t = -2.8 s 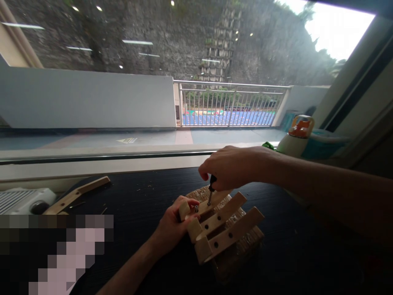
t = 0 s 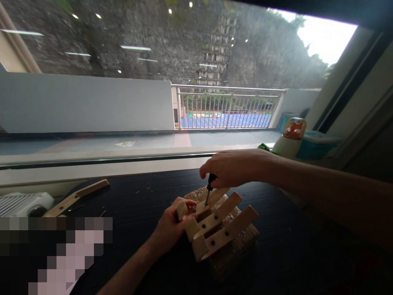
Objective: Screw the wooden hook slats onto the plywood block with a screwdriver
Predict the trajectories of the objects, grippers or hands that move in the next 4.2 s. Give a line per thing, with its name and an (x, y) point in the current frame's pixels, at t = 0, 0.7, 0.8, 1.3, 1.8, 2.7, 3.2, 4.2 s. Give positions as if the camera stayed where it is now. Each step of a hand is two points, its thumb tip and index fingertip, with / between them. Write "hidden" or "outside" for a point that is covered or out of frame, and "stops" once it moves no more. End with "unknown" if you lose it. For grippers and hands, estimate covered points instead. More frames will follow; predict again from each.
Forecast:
right hand: (216, 182)/(206, 183) (212, 183)/(210, 187) (214, 184)/(205, 181) (208, 181)/(211, 187) (214, 181)/(211, 188) (218, 181)/(212, 188) (219, 187)/(207, 185) (215, 181)/(210, 187)

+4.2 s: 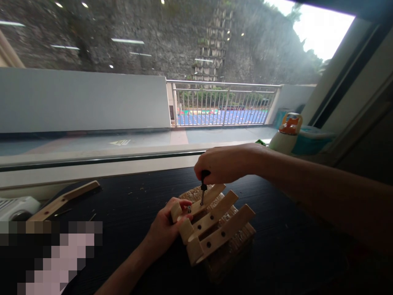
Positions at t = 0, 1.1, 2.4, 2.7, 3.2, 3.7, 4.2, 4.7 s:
right hand: (209, 181)/(205, 187) (202, 185)/(206, 184) (210, 180)/(205, 186) (202, 184)/(207, 185) (209, 179)/(204, 184) (203, 182)/(204, 180) (203, 175)/(204, 179) (205, 174)/(200, 177)

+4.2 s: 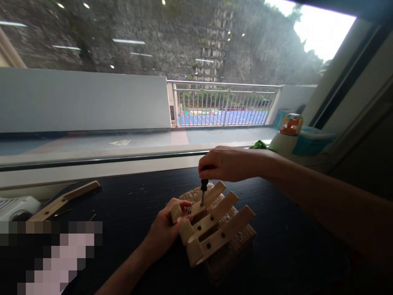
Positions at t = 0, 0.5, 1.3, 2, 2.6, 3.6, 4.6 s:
left hand: (191, 216)/(193, 209) (191, 216)/(193, 209) (191, 216)/(193, 209) (188, 223)/(188, 204) stops
right hand: (204, 176)/(204, 180) (205, 176)/(200, 178) (208, 179)/(202, 181) (212, 184)/(205, 186) (209, 186)/(209, 183) (207, 180)/(198, 178) (208, 182)/(203, 187)

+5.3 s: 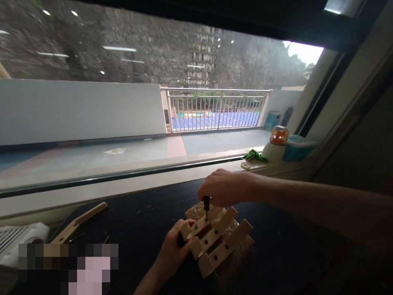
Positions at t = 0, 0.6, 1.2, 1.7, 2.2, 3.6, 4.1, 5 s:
right hand: (213, 200)/(206, 203) (211, 204)/(213, 201) (214, 203)/(216, 206) (214, 203)/(211, 206) (207, 206)/(210, 203) (211, 204)/(214, 207) (215, 203)/(208, 204) (214, 207)/(209, 205)

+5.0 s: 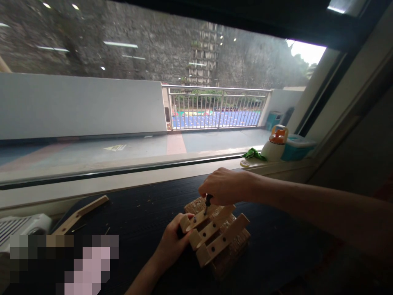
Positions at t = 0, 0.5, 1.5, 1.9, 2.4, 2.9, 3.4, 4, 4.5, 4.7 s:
right hand: (213, 200)/(208, 199) (206, 199)/(210, 199) (209, 198)/(207, 197) (209, 198)/(211, 199) (209, 200)/(202, 199) (197, 196)/(198, 193) (201, 193)/(202, 194) (207, 197)/(205, 198) (208, 201)/(208, 204) (212, 199)/(210, 200)

